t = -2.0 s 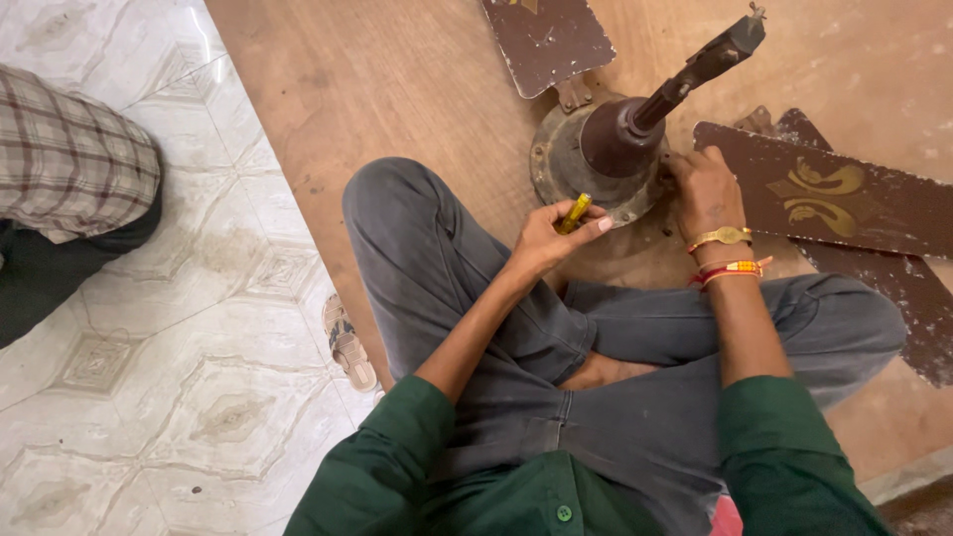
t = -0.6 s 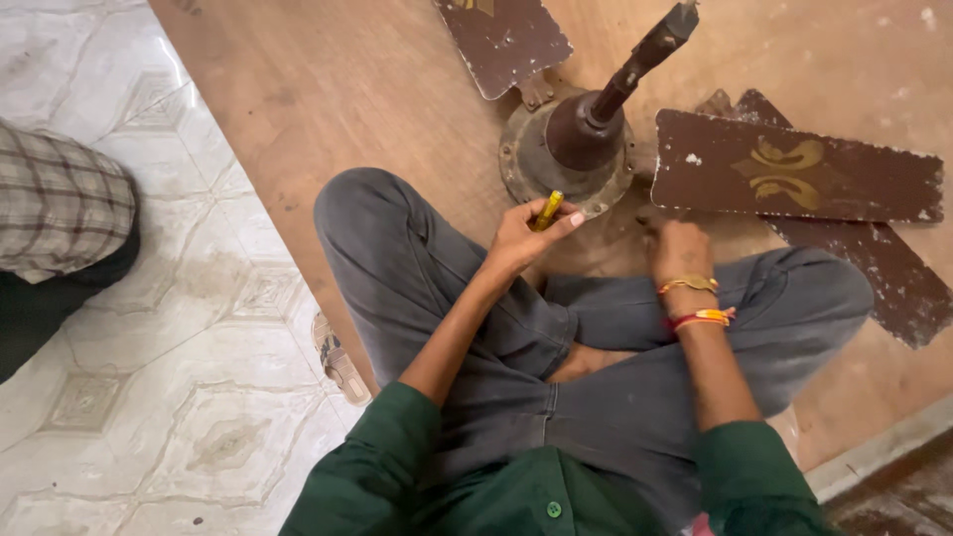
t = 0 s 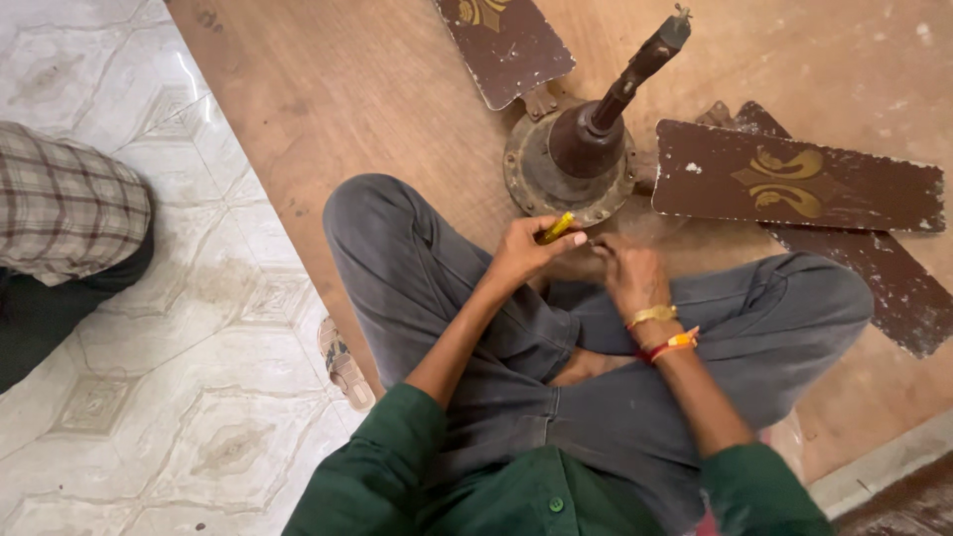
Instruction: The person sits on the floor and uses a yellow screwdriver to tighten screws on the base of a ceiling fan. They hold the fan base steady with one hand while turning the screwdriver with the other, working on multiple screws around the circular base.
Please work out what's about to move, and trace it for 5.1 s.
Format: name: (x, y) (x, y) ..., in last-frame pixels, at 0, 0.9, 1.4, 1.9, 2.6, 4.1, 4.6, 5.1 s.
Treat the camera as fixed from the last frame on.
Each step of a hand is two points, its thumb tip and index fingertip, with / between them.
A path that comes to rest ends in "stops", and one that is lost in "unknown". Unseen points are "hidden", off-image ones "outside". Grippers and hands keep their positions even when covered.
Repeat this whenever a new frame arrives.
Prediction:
yellow screwdriver: (555, 229) (557, 225) (553, 219) (550, 211) (551, 211) (550, 214) stops
small dark screw: (594, 244) (584, 238) (600, 219) hidden hidden hidden hidden hidden
left hand: (579, 240)/(577, 230) (578, 231)/(579, 243) (577, 222)/(580, 229) (573, 215)/(573, 225) (577, 214)/(575, 226) (575, 217)/(572, 229) (575, 218)/(573, 229) (578, 226)/(575, 230)
right hand: (603, 251)/(604, 244) (588, 247)/(588, 232) (613, 223)/(612, 216) (640, 148)/(640, 144) (645, 156)/(644, 151) (641, 128)/(663, 157) (637, 149)/(636, 144) (637, 143)/(645, 154)

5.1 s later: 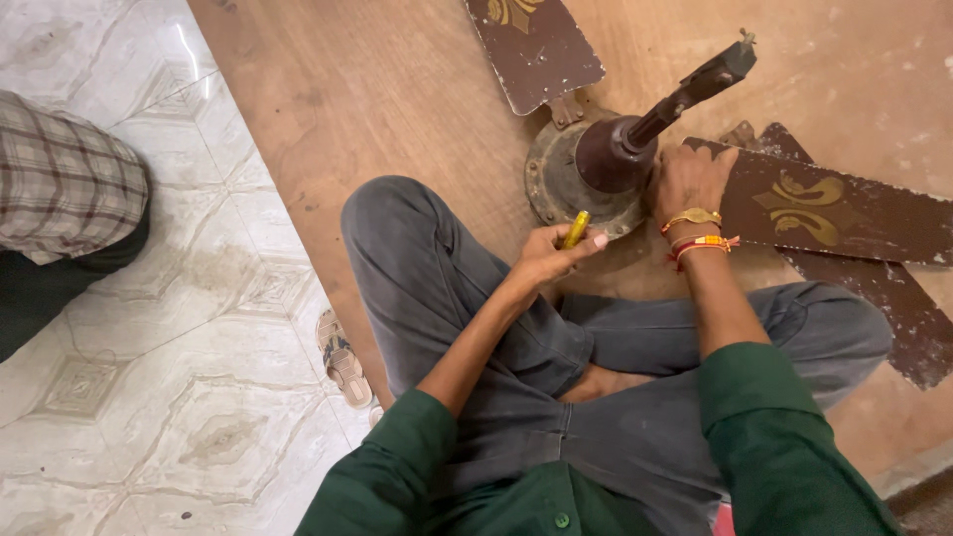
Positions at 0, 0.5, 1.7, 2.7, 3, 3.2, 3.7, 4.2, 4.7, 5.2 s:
yellow screwdriver: (575, 231) (607, 253) (701, 189) (687, 186) stops
left hand: (599, 241)/(593, 244) (608, 264)/(620, 247) (562, 242)/(528, 154) (553, 227)/(534, 158) stops
right hand: (661, 160)/(667, 171) (633, 245)/(624, 230) (716, 189)/(743, 173) (701, 178)/(715, 148) (693, 171)/(709, 139) (702, 179)/(713, 140) (689, 169)/(709, 139) (687, 171)/(703, 141) (692, 175)/(704, 146) (697, 174)/(707, 147)

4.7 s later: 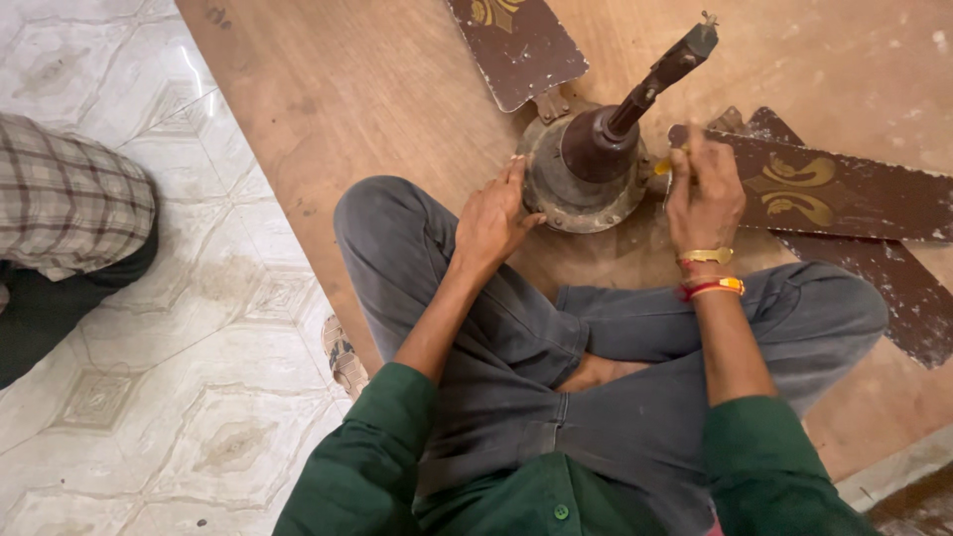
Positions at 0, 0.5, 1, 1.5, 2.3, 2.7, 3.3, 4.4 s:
yellow screwdriver: (664, 165) (666, 165) (663, 166) (660, 171) (670, 163) (676, 160) (666, 163) (671, 146)
right hand: (678, 157)/(688, 127) (683, 156)/(690, 128) (674, 155)/(687, 121) (666, 162)/(681, 130) (688, 159)/(691, 125) (686, 148)/(688, 133) (676, 155)/(681, 145) (680, 135)/(691, 127)

